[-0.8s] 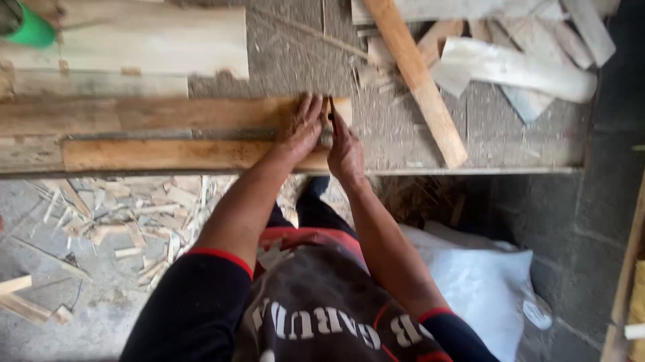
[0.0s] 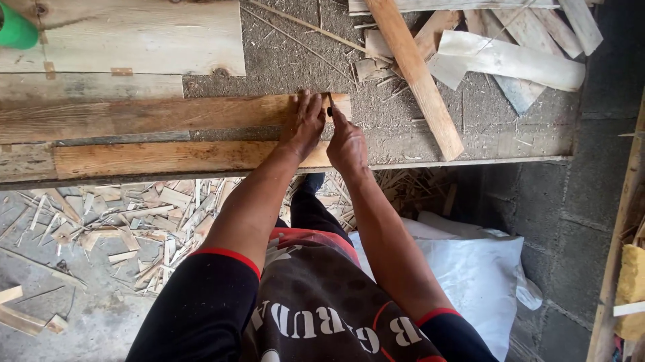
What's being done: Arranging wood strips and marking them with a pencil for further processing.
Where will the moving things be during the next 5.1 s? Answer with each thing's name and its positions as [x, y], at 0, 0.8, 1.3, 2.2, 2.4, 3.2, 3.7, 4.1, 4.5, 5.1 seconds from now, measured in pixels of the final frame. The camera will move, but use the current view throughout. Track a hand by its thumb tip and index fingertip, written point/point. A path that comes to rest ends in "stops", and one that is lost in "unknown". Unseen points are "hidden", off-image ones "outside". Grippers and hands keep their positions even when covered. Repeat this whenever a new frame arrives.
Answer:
small dark utility knife: [332, 108] [332, 114] [336, 120] [344, 133] [341, 138] [333, 129] [333, 129] [334, 136] [330, 102] [333, 101]
left hand: [314, 117]/[321, 102] [315, 114]/[324, 98] [327, 114]/[325, 97] [323, 114]/[322, 98] [321, 119]/[322, 110] [322, 107]/[317, 108] [323, 104]/[317, 103] [319, 108]/[317, 107] [320, 104]/[318, 105] [323, 102]/[321, 99]
right hand: [340, 124]/[335, 107] [341, 129]/[333, 112] [346, 140]/[339, 119] [347, 156]/[345, 138] [347, 159]/[345, 139] [341, 158]/[336, 127] [344, 162]/[336, 129] [345, 159]/[335, 135] [337, 124]/[335, 101] [342, 125]/[337, 99]

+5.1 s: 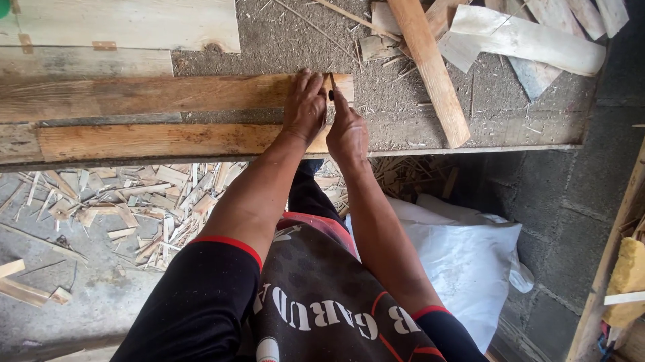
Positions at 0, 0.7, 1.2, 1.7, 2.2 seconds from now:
left hand: [323, 89]/[320, 85] [322, 93]/[318, 108] [325, 91]/[320, 103] [324, 92]/[323, 99] [325, 92]/[324, 91]

